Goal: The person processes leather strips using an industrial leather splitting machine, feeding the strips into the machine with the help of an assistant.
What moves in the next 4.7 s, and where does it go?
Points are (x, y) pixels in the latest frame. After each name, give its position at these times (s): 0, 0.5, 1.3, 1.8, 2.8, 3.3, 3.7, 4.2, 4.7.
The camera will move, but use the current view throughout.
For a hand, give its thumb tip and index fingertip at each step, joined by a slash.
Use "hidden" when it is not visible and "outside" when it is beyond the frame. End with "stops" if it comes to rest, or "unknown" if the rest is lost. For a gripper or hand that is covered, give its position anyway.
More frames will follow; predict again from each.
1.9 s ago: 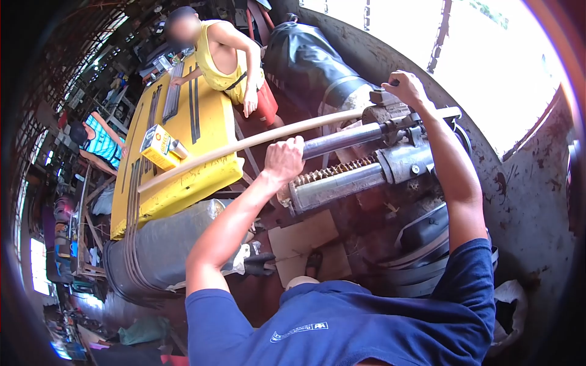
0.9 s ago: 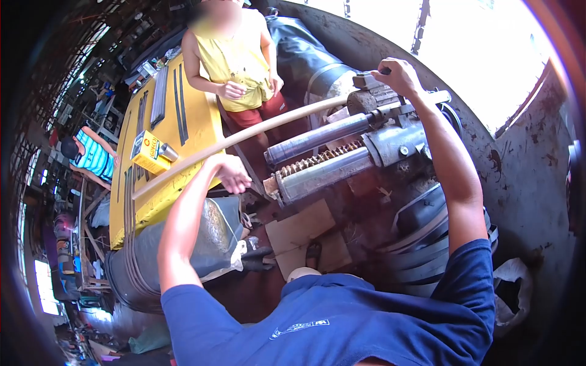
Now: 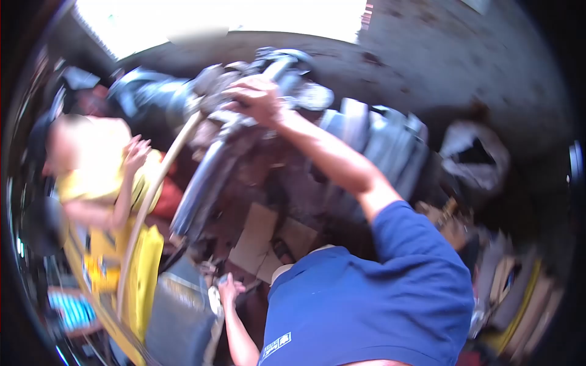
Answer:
dark leather strip: hidden hidden hidden hidden hidden hidden (370, 168) (352, 189) (340, 220)
left hand: (233, 276)/(239, 282) (270, 252)/(270, 254) (407, 156)/(398, 146) (406, 153)/(403, 150) (377, 165)/(368, 155) (354, 189)/(351, 184) (348, 205)/(341, 198) (343, 212)/(340, 200) (316, 248)/(319, 238)
right hand: (226, 109)/(228, 93) (413, 132)/(423, 130) (425, 148)/(430, 143) (411, 147)/(413, 141) (387, 114)/(395, 116) (389, 116)/(395, 111) (371, 176)/(373, 171) (336, 226)/(338, 219) (323, 242)/(325, 239)

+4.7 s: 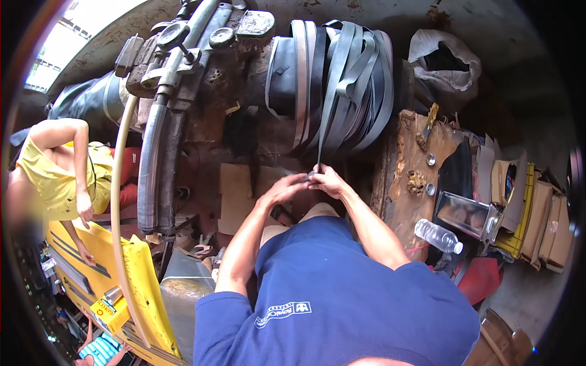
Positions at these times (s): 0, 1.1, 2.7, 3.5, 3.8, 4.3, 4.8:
dark leather strip: (321, 146) (241, 131) (286, 99) (195, 51) (211, 179) (208, 242) (180, 218)
left hand: (306, 185)/(305, 174) (186, 195)/(179, 194) (244, 257)/(242, 256) (235, 202)/(220, 193) (210, 194)/(190, 189) (178, 241)/(161, 237) (182, 223)/(185, 208)
right hand: (311, 176)/(312, 172) (344, 83)/(313, 90) outside (237, 72)/(211, 37) (241, 211)/(216, 205) (214, 239)/(180, 208) (200, 223)/(202, 224)

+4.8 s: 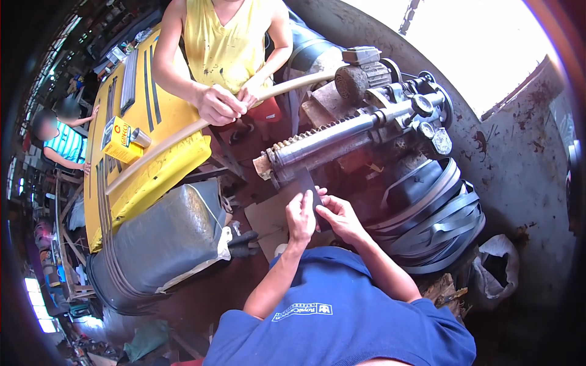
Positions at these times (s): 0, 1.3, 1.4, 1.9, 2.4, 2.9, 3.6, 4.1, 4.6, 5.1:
dark leather strip: (309, 188) (297, 174) (299, 174) (300, 172) (293, 132) (295, 131) (272, 110) (277, 115) (281, 104) (300, 140)
left hand: (308, 191)/(315, 186) (303, 206)/(307, 213) (307, 208)/(310, 211) (309, 210)/(312, 206) (289, 211)/(309, 206) (312, 210)/(316, 201) (310, 203)/(312, 200) (314, 206)/(317, 203) (311, 200)/(312, 191) (310, 195)/(312, 189)
right hand: (318, 206)/(317, 208) (303, 196)/(302, 195) (306, 199)/(304, 196) (318, 218)/(319, 204) (316, 215)/(313, 209) (375, 208)/(375, 202) (453, 206)/(453, 206) (473, 201)/(475, 201) (467, 190)/(471, 195) (395, 252)/(397, 250)

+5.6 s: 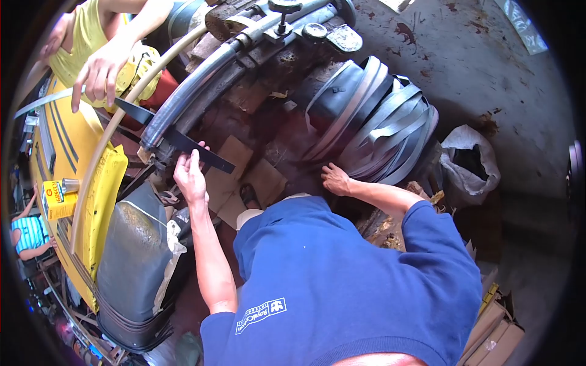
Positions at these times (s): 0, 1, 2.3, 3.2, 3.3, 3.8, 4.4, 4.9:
dark leather strip: (130, 110) (49, 135) stops
dark leather strip: hidden (318, 170) (439, 104) (179, 324) (165, 267) (205, 197) (207, 173) (199, 168)
left hand: (194, 151)/(198, 146) (302, 167)/(299, 156) (166, 270)/(163, 268) (158, 357)/(149, 345) (203, 267)/(195, 261) (173, 179)/(183, 169) (184, 157)/(195, 148) (185, 157)/(194, 147)
right hand: (330, 187)/(332, 186) (326, 165)/(320, 156) unknown

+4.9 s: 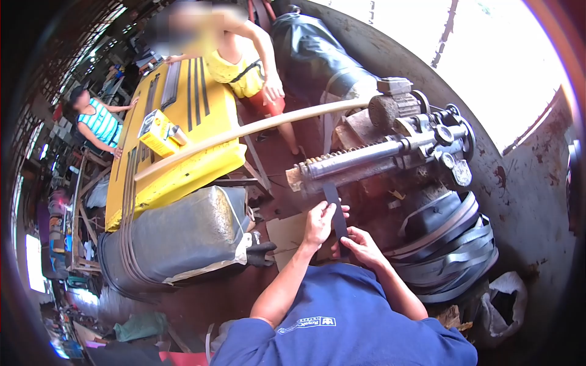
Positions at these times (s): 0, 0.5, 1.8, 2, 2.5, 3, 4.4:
dark leather strip: (337, 218) (321, 201) (328, 197) (327, 194) (319, 154) (316, 143) (328, 150)
left hand: (333, 204)/(340, 201) (331, 204)/(337, 202) (329, 222)/(332, 219) (329, 219)/(331, 214) (309, 206)/(330, 203) (326, 241)/(339, 237) (326, 231)/(341, 221)
right hand: (342, 238)/(337, 236) (336, 234)/(330, 230) (339, 225)/(338, 221) (343, 241)/(345, 233) (332, 239)/(331, 242) (337, 207)/(333, 207) (350, 253)/(338, 260)

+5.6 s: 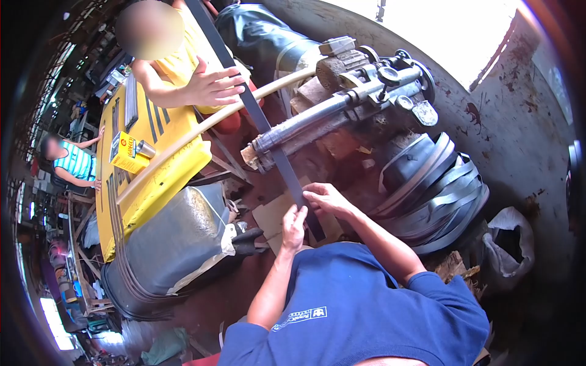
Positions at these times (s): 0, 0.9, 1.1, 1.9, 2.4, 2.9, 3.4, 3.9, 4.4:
dark leather strip: (256, 114) (242, 103) (232, 90) (141, 85) stops
dark leather strip: hidden hidden hidden (445, 179) (455, 176) (498, 149) (453, 159) (457, 128) (317, 190)
left hand: (304, 207)/(310, 201) (287, 169)/(293, 162) (280, 161)/(288, 154) (354, 203)/(362, 202) (401, 202)/(402, 200) (481, 168)/(479, 160) (347, 203)/(345, 206) (324, 210)/(330, 196) (311, 206)/(295, 184)
right hand: (303, 193)/(300, 192) (365, 223)/(365, 219) (382, 217)/(381, 213) (459, 178)/(453, 171) (471, 169)/(471, 159) (525, 131)/(524, 117) (533, 107)/(527, 101) (436, 150)/(470, 124) (316, 228)/(306, 212)

